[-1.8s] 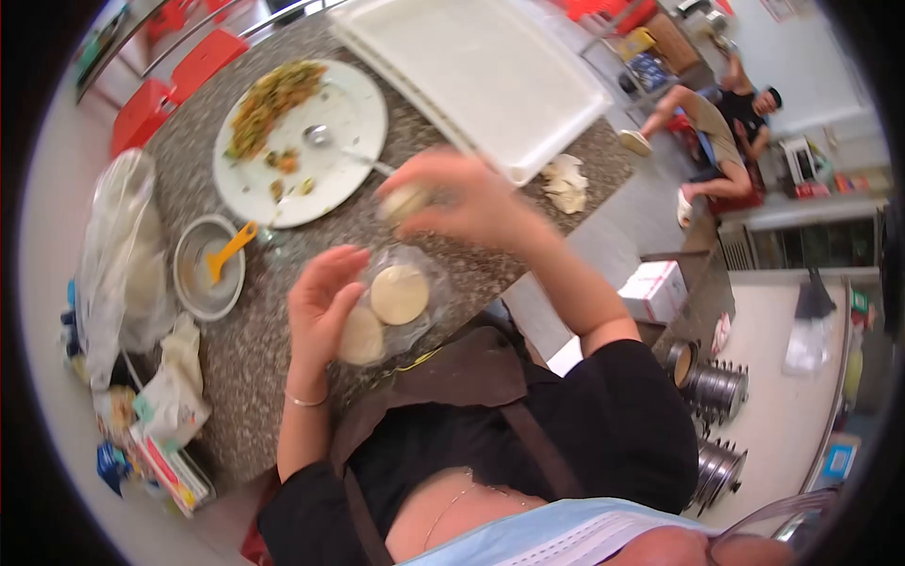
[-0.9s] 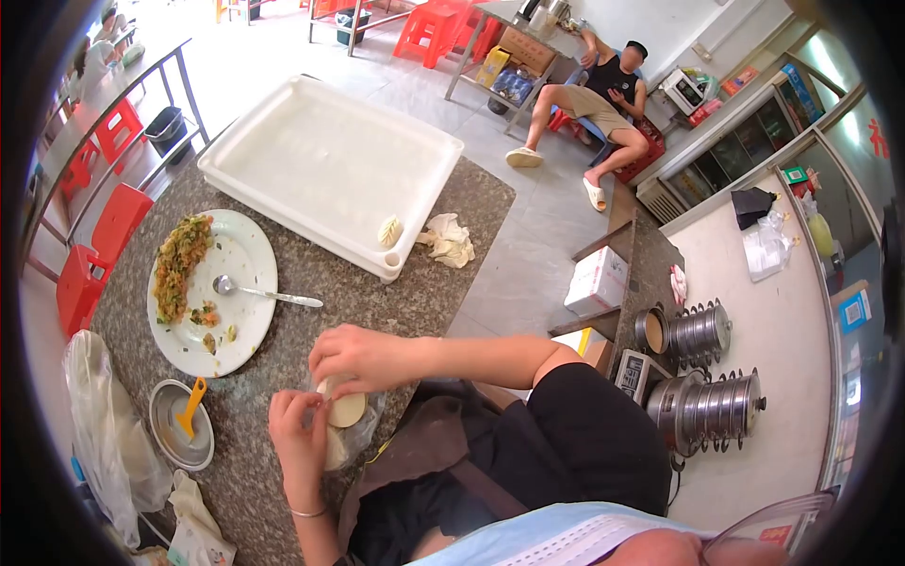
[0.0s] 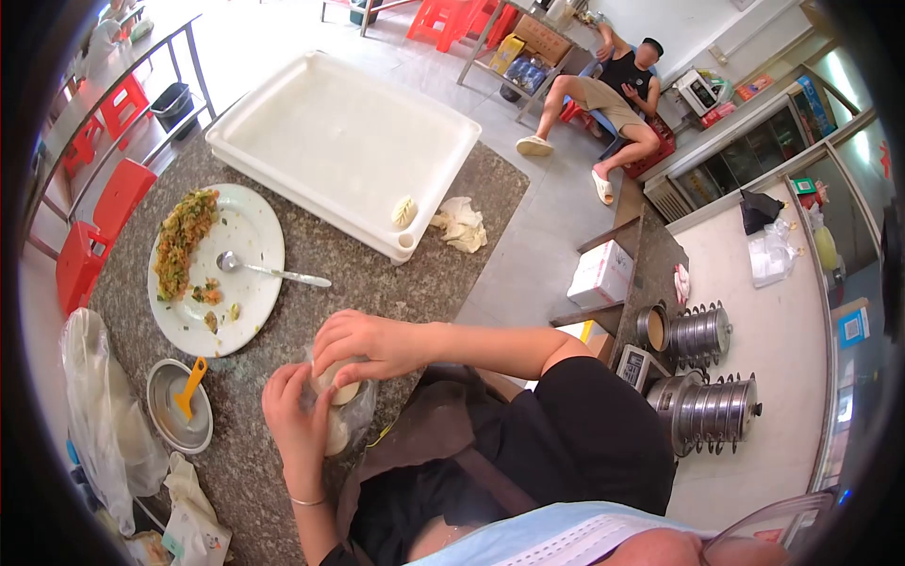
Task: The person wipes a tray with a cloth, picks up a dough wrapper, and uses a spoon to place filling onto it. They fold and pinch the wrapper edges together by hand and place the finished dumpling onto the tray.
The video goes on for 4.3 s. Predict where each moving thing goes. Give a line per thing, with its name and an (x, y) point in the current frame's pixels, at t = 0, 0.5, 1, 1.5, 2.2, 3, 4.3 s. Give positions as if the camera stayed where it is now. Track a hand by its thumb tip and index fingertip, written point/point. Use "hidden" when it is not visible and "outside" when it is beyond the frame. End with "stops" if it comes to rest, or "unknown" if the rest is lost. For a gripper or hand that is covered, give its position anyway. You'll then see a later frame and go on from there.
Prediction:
dough wrapper / dumpling: (337, 382) (314, 387) (253, 375) (266, 376) (248, 373) (230, 372) (222, 376)
metal spoon: (270, 272) (270, 272) (250, 271) (212, 282) (241, 305) (232, 308) (231, 350)
left hand: (326, 395)/(309, 373) (297, 397)/(291, 386) (237, 381)/(242, 359) (246, 380)/(257, 360) (232, 384)/(238, 360) (212, 387)/(218, 358) (203, 391)/(209, 363)
right hand: (343, 392)/(326, 375) (361, 351)/(356, 344) (291, 287)/(274, 256) (233, 273)/(222, 268) (264, 299)/(256, 296) (281, 311)/(268, 304) (281, 343)/(261, 337)

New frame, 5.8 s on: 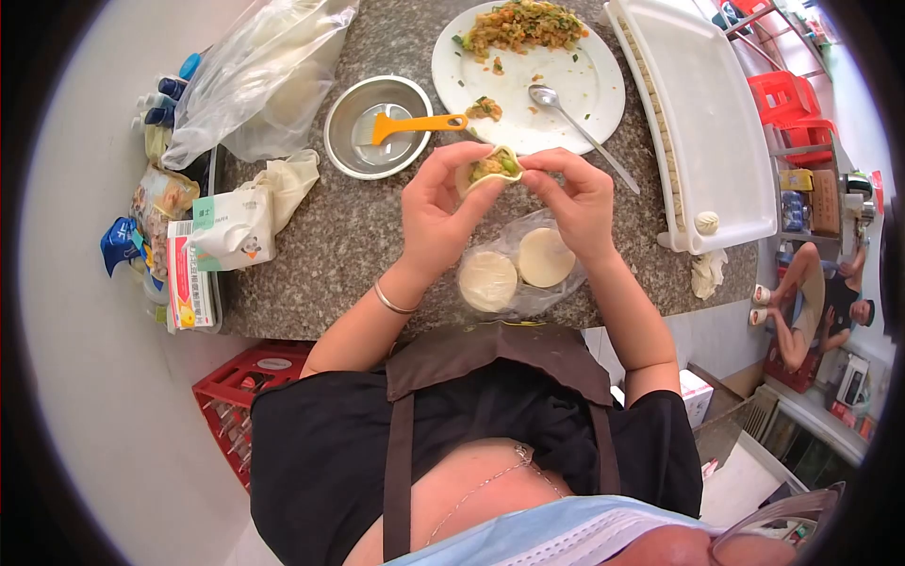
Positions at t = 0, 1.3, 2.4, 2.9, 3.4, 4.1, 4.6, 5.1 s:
dough wrapper / dumpling: (492, 171) (506, 166) (507, 170) (501, 179) (507, 178) (512, 187) (504, 183) (500, 183)
left hand: (495, 185)/(485, 143) (494, 183)/(494, 165) (492, 180)/(493, 163) (493, 181)/(493, 170) (497, 186)/(484, 159) (499, 186)/(500, 172) (488, 174)/(488, 167) (488, 174)/(493, 165)
right hand: (524, 178)/(521, 161) (519, 165)/(520, 161) (518, 166)/(520, 163) (512, 171)/(515, 168) (518, 170)/(521, 166) (513, 174)/(516, 170) (510, 170)/(513, 166) (506, 171)/(512, 167)

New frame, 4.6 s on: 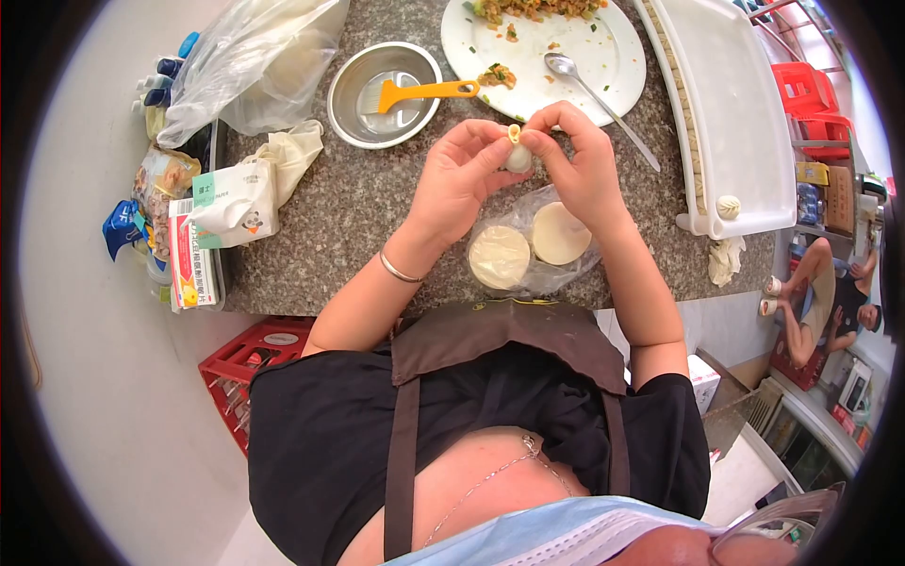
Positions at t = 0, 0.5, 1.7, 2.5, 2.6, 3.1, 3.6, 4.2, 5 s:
dough wrapper / dumpling: (518, 153) (514, 153) (541, 176) (730, 206) stops
left hand: (500, 143)/(501, 136) (501, 143)/(506, 134) (522, 158)/(521, 122) (526, 154)/(529, 122) (525, 154)/(529, 122) (521, 151)/(524, 118) (543, 182)/(550, 136) (711, 282)/(735, 262) (669, 312)/(677, 299)
right hand: (524, 139)/(528, 135) (520, 140)/(526, 135) (547, 200)/(541, 159) (744, 210)/(746, 199) (739, 212)/(739, 202) (734, 184)/(729, 169) (727, 258)/(735, 250) (724, 281)/(740, 275) (746, 296)/(747, 282)

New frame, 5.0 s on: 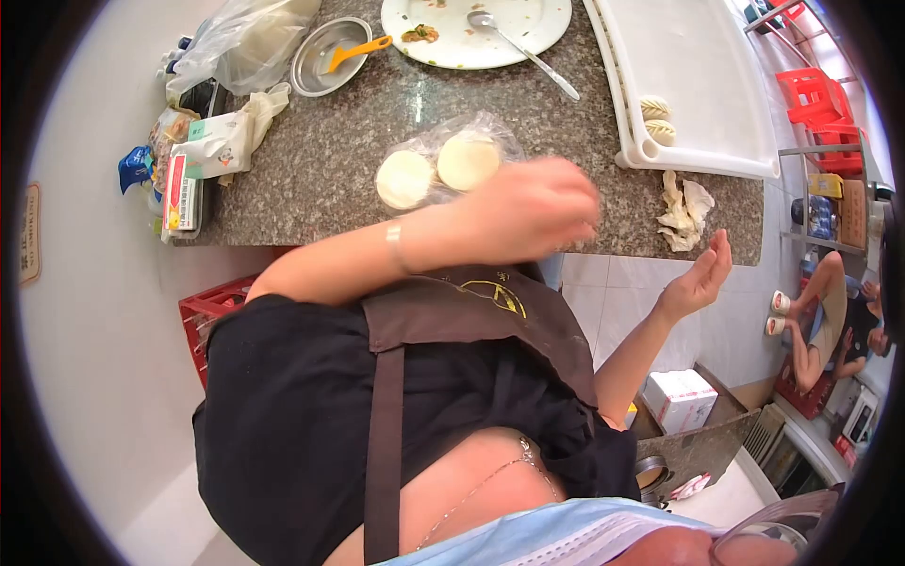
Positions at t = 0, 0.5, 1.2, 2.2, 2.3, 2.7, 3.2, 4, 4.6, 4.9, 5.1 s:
dough wrapper / dumpling: hidden (459, 161) (370, 104) (391, 60) (392, 62) (393, 59) (391, 63) (393, 64) (390, 72) (388, 63) (388, 60)
metal spoon: (525, 52) (525, 52) (495, 33) (423, 59) (477, 23) (417, 56) (419, 62) (406, 43) (386, 61) (443, 13) outside
left hand: (574, 228)/(581, 209) (445, 157)/(444, 136) (347, 96)/(371, 86) (364, 55)/(388, 42) (368, 57)/(392, 44) (368, 58)/(394, 46) (366, 59)/(393, 47) (363, 59)/(392, 51) (362, 63)/(393, 55) (381, 71)/(401, 47) (378, 74)/(396, 47)
right hand: (711, 247)/(713, 232) (479, 156)/(474, 129) (516, 55)/(512, 35) (466, 80)/(460, 65) (502, 61)/(498, 46) (460, 82)/(451, 67) (471, 96)/(461, 77) (480, 87)/(465, 68) (475, 115)/(458, 89) (517, 70)/(507, 50) (466, 64)/(462, 45)

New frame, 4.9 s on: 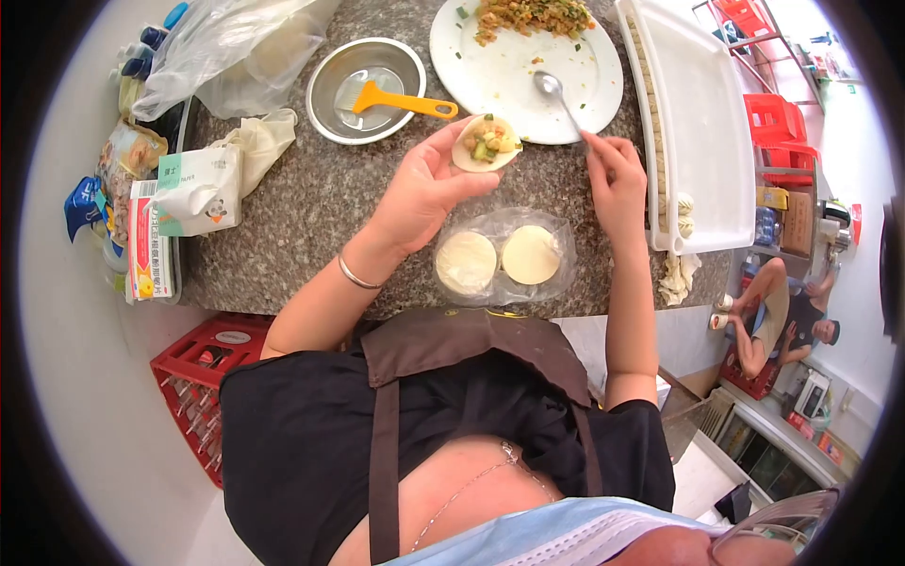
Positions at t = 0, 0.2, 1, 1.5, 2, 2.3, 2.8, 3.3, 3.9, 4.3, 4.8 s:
dough wrapper / dumpling: (486, 143) (488, 140) (488, 143) (471, 131) (475, 133) (480, 132) (481, 134) (490, 142) (489, 145) (487, 143) (484, 140)
left hand: (488, 159)/(495, 120) (486, 164)/(489, 119) (435, 116)/(480, 114) (425, 113)/(485, 112) (419, 113)/(471, 107) (475, 157)/(476, 105) (479, 159)/(470, 108) (481, 167)/(480, 136) (481, 169)/(481, 142) (480, 162)/(464, 103) (474, 158)/(452, 102)
right hand: (589, 160)/(583, 137) (556, 155)/(555, 132) (521, 150)/(525, 128) (455, 159)/(463, 146) (510, 136)/(499, 120) (539, 133)/(528, 114) (510, 144)/(506, 131) (510, 143)/(505, 135) (507, 144)/(508, 141) (513, 143)/(513, 135) (526, 143)/(525, 133)

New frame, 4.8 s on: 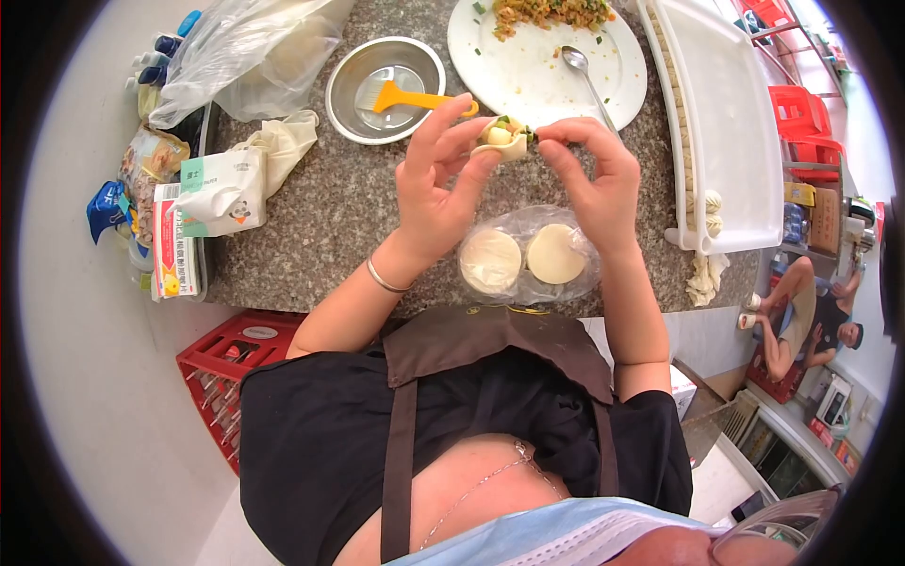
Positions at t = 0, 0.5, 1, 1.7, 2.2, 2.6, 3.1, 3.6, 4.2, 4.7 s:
dough wrapper / dumpling: (503, 139) (510, 142) (505, 143) (513, 150) (511, 145) (520, 152) (520, 152) (514, 155) (509, 166) (521, 160)
left hand: (494, 158)/(469, 101) (491, 156)/(494, 128) (483, 149)/(492, 118) (503, 165)/(507, 123) (496, 163)/(506, 137) (507, 173)/(520, 151) (502, 166)/(505, 141) (508, 169)/(509, 149) (517, 181)/(511, 152) (509, 177)/(505, 157)
right hand: (547, 140)/(546, 130) (552, 164)/(548, 147) (711, 280)/(721, 277) (689, 259)/(700, 242) (528, 160)/(531, 143) (534, 158)/(533, 148) (537, 159)/(540, 147) (536, 160)/(537, 153) (536, 167)/(538, 159) (535, 158)/(538, 152)

